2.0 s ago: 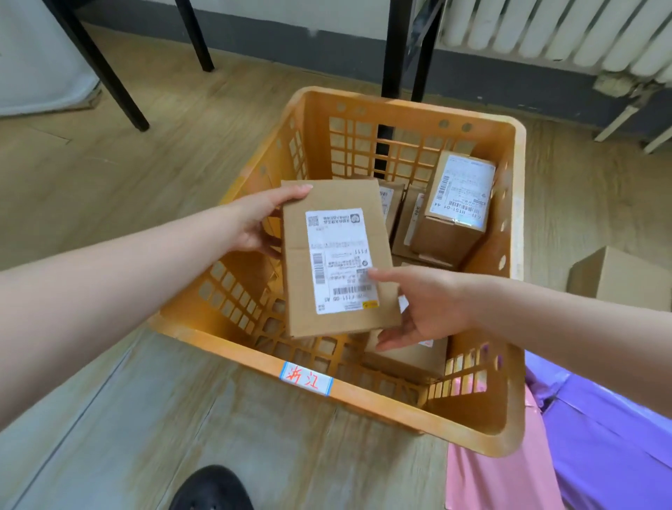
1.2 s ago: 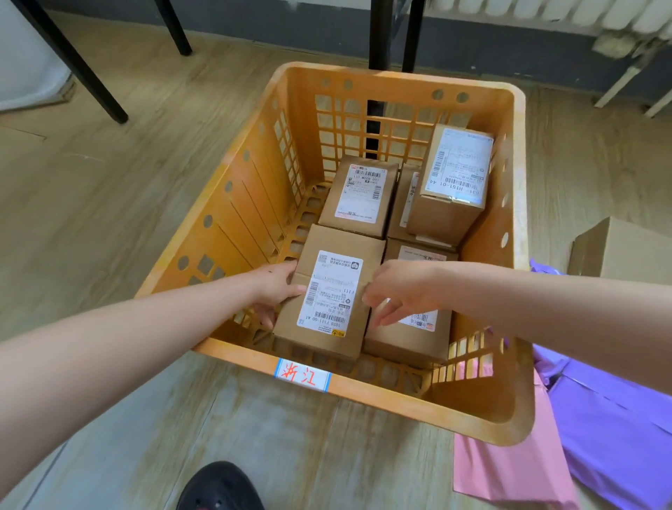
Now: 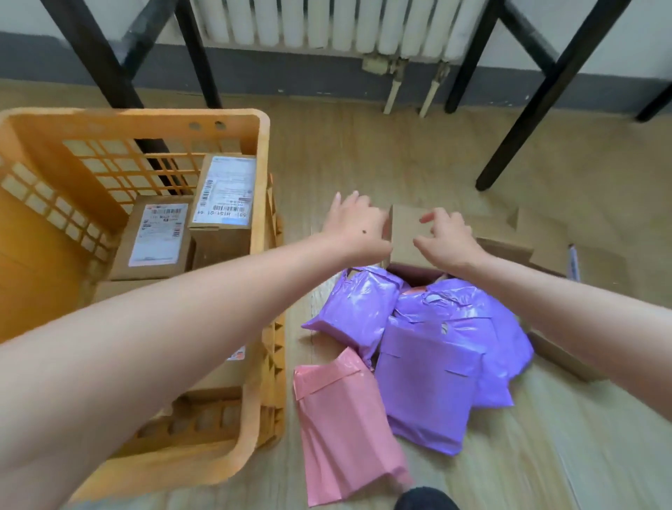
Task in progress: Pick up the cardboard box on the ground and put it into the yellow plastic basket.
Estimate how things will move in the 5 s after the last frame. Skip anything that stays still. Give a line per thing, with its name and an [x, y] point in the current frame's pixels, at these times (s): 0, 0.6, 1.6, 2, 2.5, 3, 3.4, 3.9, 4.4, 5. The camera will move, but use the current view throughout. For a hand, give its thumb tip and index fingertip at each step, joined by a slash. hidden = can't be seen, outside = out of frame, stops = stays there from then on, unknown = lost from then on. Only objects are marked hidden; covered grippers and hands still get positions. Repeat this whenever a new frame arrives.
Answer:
small taped cardboard box: [415, 240] [410, 232] [237, 78] [90, 163] [169, 212] [168, 204] [164, 194] stops
small taped cardboard box: [499, 238] [499, 238] [499, 238] [499, 238] [499, 238] [499, 238] [499, 238] [491, 240] [483, 238] [420, 121]
left hand: [383, 239]/[384, 229] [374, 257]/[374, 259] [177, 36]/[209, 106] [100, 167]/outside [184, 212]/[120, 195] [148, 200]/[132, 166] [329, 149]/[318, 135] [428, 209]/[419, 183] [394, 214]/[385, 189] [376, 148]/[344, 148]
right hand: [416, 239]/[424, 222] [382, 249]/[424, 235] [251, 56]/[284, 85] [247, 108]/[269, 105] [322, 175]/[330, 162] [327, 192]/[329, 172] [401, 213]/[392, 203] [465, 243]/[514, 229] [466, 240]/[514, 231] [458, 129]/[432, 141]

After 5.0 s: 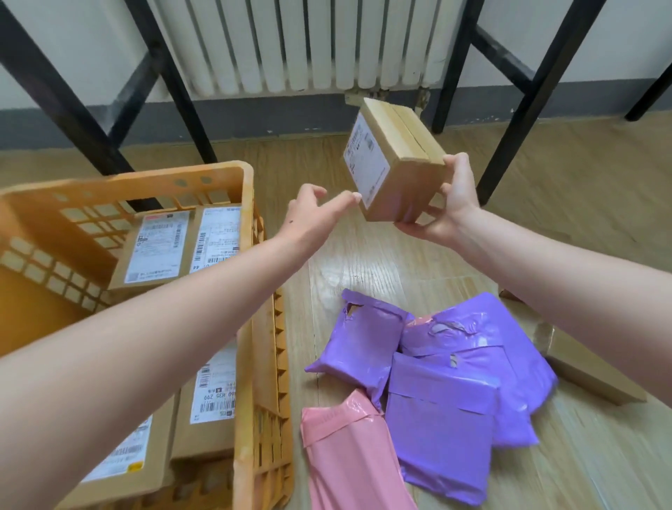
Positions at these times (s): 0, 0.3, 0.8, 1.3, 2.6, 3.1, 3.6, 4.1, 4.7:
small taped cardboard box: [397, 161] [312, 138] [38, 148] [24, 255] [99, 264] [93, 267] [87, 271] stops
left hand: [357, 190]/[327, 190] [283, 123]/[267, 157] [33, 155]/outside [47, 256]/outside [78, 258]/[66, 243] [71, 257]/[47, 233] [248, 175]/[246, 146] [431, 233]/[432, 202] [474, 268]/[474, 246]
right hand: [438, 161]/[414, 174] [369, 140]/[351, 148] [99, 212]/[121, 163] [50, 265]/[51, 210] [119, 244]/[103, 203] [152, 243]/[138, 200] [322, 234]/[313, 198] [447, 270]/[441, 246] [536, 303]/[537, 284]

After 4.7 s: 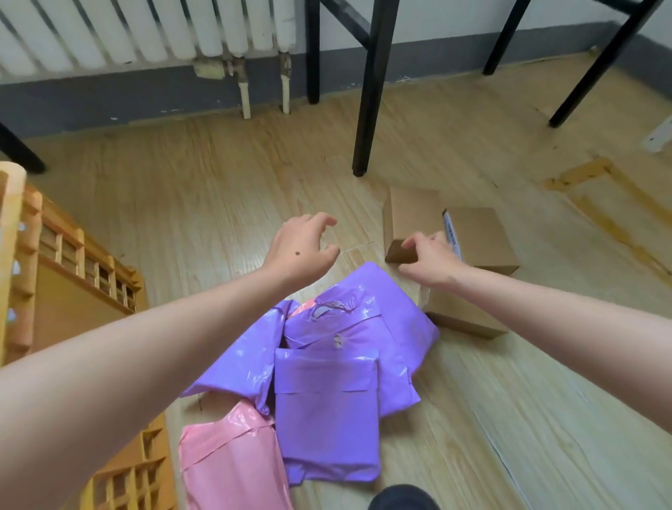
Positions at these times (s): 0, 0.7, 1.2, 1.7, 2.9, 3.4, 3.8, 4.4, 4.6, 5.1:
small taped cardboard box: [413, 221] [410, 219] [327, 185] [192, 136] outside outside outside outside stops
left hand: [331, 244]/[332, 220] [317, 237]/[318, 219] [299, 203]/[290, 211] [173, 168]/[148, 174] outside outside outside outside [37, 252]/[57, 276] [295, 276]/[291, 284]
right hand: [404, 266]/[405, 246] [391, 237]/[427, 221] [339, 180]/[353, 191] [250, 187]/[248, 189] outside outside outside outside [140, 259]/[124, 263] [365, 293]/[364, 262]

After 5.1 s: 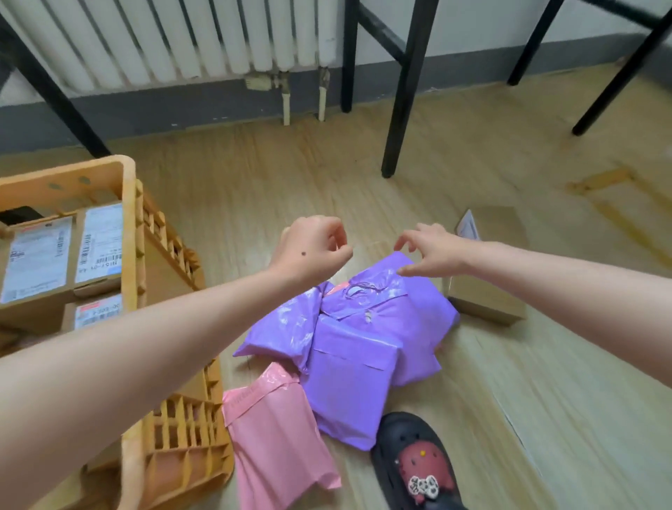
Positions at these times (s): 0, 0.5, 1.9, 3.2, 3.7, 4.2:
slim cardboard box: [485, 298] [477, 296] [283, 185] outside outside outside
left hand: [344, 248]/[341, 253] [366, 275]/[367, 276] [280, 187]/[247, 168] outside outside outside
right hand: [397, 271]/[395, 246] [467, 311]/[458, 260] [264, 215]/[247, 125] [3, 326]/outside [6, 323]/outside [41, 343]/outside

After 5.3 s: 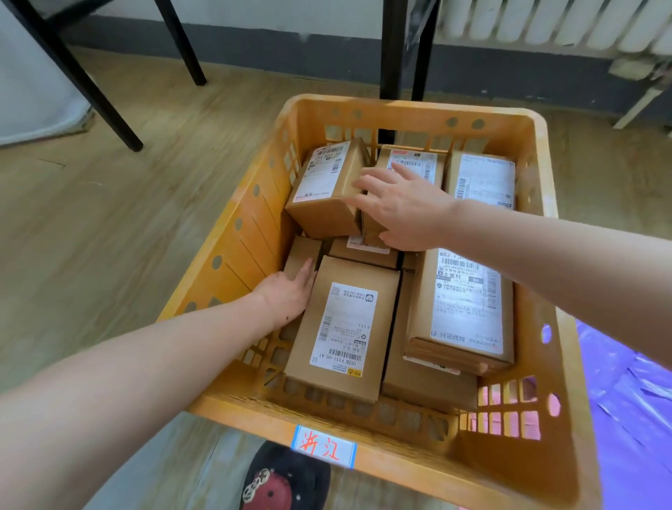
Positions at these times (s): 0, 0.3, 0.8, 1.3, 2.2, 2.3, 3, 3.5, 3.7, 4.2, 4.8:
slim cardboard box: [301, 263] [304, 258] [311, 254] [316, 249] hidden hidden hidden hidden hidden hidden hidden
left hand: [289, 293]/[319, 265] [288, 291]/[319, 259] [303, 253]/[294, 252] [307, 246]/[312, 255] outside outside outside outside outside outside outside
right hand: [384, 228]/[345, 193] [360, 227]/[329, 191] [386, 230]/[354, 191] [392, 232]/[357, 184] outside outside outside outside outside outside unknown

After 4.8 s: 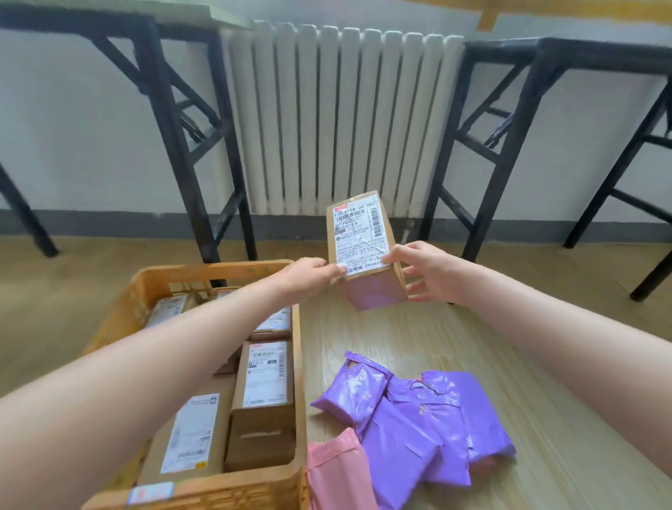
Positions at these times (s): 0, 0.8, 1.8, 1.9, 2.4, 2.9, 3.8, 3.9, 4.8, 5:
small cardboard box with white label: [364, 249] [199, 297] [167, 387] [165, 390] [123, 393] [146, 386] [128, 400] [128, 401] [138, 409] [140, 410]
left hand: [345, 263]/[337, 271] [188, 302]/[196, 309] [187, 396]/[158, 381] [197, 406]/[153, 380] [150, 406]/[121, 357] [175, 412]/[143, 351] [163, 407]/[124, 395] [157, 419]/[127, 391] [156, 453]/[151, 396] [158, 454]/[153, 398]
right hand: [378, 262]/[386, 256] [243, 317]/[239, 302] [196, 403]/[203, 366] [198, 413]/[203, 364] [207, 418]/[208, 380] [186, 432]/[183, 398] [202, 419]/[195, 395] [201, 417]/[194, 394] [187, 422]/[177, 404] [194, 422]/[183, 403]

